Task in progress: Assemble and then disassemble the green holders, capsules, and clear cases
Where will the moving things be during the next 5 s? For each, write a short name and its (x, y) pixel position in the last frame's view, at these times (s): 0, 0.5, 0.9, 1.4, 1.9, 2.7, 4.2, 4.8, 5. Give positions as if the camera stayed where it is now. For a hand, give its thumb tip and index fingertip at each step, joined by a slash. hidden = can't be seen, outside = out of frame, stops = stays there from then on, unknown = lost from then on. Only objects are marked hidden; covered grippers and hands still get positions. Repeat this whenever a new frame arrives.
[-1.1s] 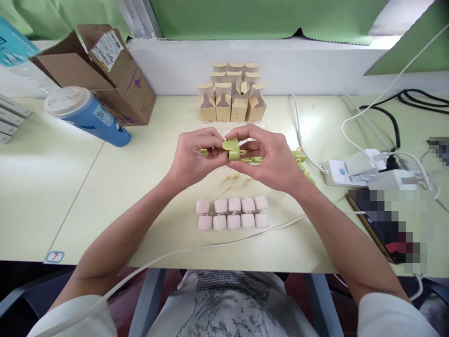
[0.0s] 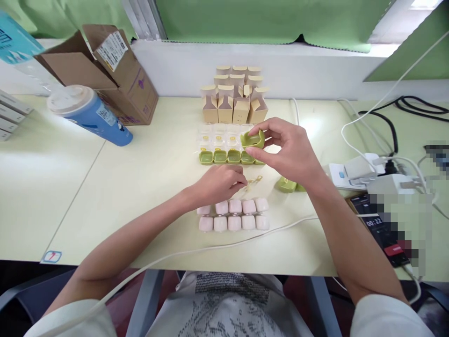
green holder: (253, 139) (230, 156) (206, 177) (205, 171) stops
green holder: hidden hidden (295, 159) (293, 160) (296, 143) (235, 153) (229, 161) (219, 166) (217, 168)
left hand: (239, 180)/(243, 188) (235, 165)/(238, 136) (200, 172)/(200, 174) (201, 163)/(202, 163) (196, 161)/(199, 163) (227, 145)/(230, 152) (210, 182)/(210, 191) (196, 165)/(194, 163) (195, 167)/(196, 164)
right hand: (245, 148)/(246, 135) (230, 169)/(226, 136) (277, 130)/(275, 126) (295, 154)/(297, 145) (293, 143)/(295, 139) (234, 152)/(226, 141) (225, 173)/(233, 171) (222, 172)/(222, 178) (222, 173)/(222, 180)

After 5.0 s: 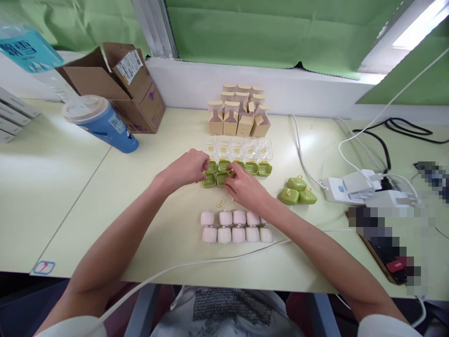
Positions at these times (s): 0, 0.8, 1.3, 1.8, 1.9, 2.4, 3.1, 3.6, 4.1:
green holder: (296, 184) (295, 169) (248, 165) (246, 163) (247, 163) (260, 162) (268, 155) (243, 178) (238, 179)
left hand: (200, 176)/(202, 174) (221, 160)/(217, 166) (234, 160)/(244, 168) (232, 164)/(238, 172) (232, 162)/(238, 169) (232, 173)/(234, 179) (241, 195)/(238, 199) (204, 171)/(203, 172) (206, 172)/(205, 165)
right hand: (226, 183)/(226, 190) (289, 164)/(291, 163) (248, 158)/(237, 153) (244, 157)/(234, 155) (247, 154)/(235, 152) (252, 163)/(256, 163) (262, 162)/(256, 151) (246, 181)/(240, 177) (248, 172)/(251, 174)

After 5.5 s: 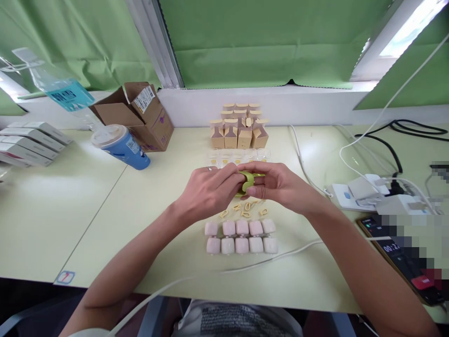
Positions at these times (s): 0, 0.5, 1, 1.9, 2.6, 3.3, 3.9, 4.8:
green holder: (246, 182) (246, 181) (249, 184) (265, 182) (256, 191) stops
green holder: (313, 208) (313, 208) (313, 208) (313, 208) hidden hidden (313, 212) (245, 185)
left hand: (237, 179)/(237, 185) (238, 178)/(238, 183) (239, 181)/(240, 189) (229, 205)/(231, 213) (234, 205)/(227, 215) (226, 185)/(222, 193) (218, 179)/(217, 186) (242, 179)/(241, 184)
right hand: (243, 193)/(232, 174) (246, 195)/(235, 178) (243, 196)/(232, 180) (253, 191)/(273, 190) (268, 190)/(267, 201) (277, 191)/(268, 195) (312, 213)/(307, 201) (242, 193)/(240, 179)

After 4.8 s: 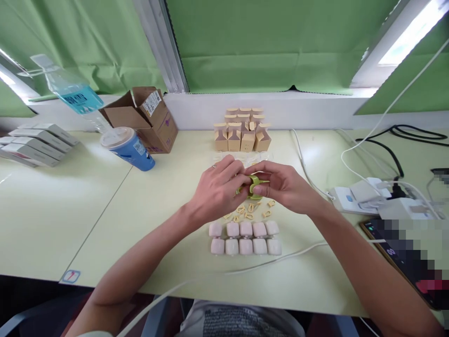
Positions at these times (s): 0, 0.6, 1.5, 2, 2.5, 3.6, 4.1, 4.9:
green holder: (254, 185) (275, 173) (273, 194) stops
left hand: (247, 181)/(246, 186) (242, 181)/(237, 183) (243, 207)/(238, 219) (237, 195)/(239, 204) (226, 233)/(229, 219) (212, 199)/(210, 188) (226, 215)/(232, 211) (234, 209)/(242, 214)
right hand: (248, 194)/(245, 181) (269, 175)/(265, 171) (272, 200)/(278, 190) (273, 193)/(283, 193) (275, 206)/(273, 205) (275, 196)/(269, 192) (270, 212)/(257, 203) (267, 210)/(254, 201)

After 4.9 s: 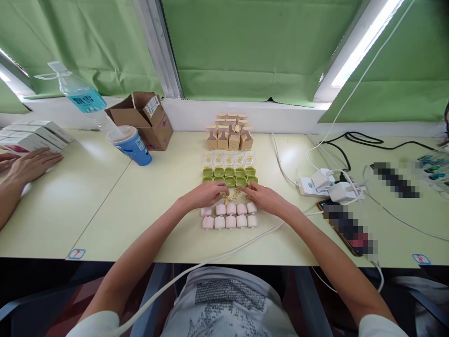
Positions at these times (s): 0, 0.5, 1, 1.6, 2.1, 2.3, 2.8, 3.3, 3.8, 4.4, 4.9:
left hand: (222, 195)/(229, 199) (222, 196)/(228, 200) (222, 196)/(225, 197) (215, 221)/(220, 196) (211, 227)/(216, 203) (214, 230)/(218, 204) (215, 229)/(213, 197) (185, 151)/(186, 165) (194, 160)/(196, 171) (198, 163)/(199, 174) (200, 167)/(200, 172)
right hand: (250, 196)/(239, 190) (252, 195)/(240, 194) (252, 192)/(240, 196) (249, 203)/(243, 194) (239, 229)/(238, 202) (241, 228)/(241, 198) (273, 164)/(271, 166) (264, 170)/(262, 168) (263, 172)/(260, 170) (264, 171)/(258, 169) (249, 191)/(246, 194)

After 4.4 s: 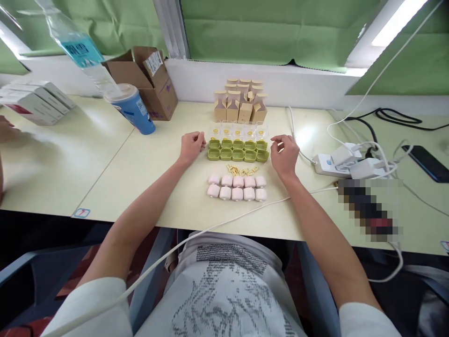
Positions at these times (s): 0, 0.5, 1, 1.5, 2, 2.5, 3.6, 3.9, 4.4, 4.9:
green holder: (213, 154) (213, 154) (214, 154) (212, 140) (238, 150) (234, 158) stops
small yellow clip: hidden (255, 170) (257, 160) (253, 148) (251, 149) (239, 159) hidden hidden hidden hidden
left hand: (204, 132)/(204, 144) (206, 136)/(205, 142) (212, 154)/(210, 155) (208, 134)/(203, 138) (236, 159)/(234, 153) (243, 169)/(236, 149) (246, 173)/(239, 148) (244, 177)/(236, 148) (245, 175)/(237, 152) (242, 179)/(236, 152)
right hand: (277, 143)/(270, 142) (258, 166)/(254, 168) (263, 162)/(261, 165) (253, 150)/(253, 145) (249, 152)/(253, 146) (242, 159)/(236, 162) (239, 164)/(230, 164) stops

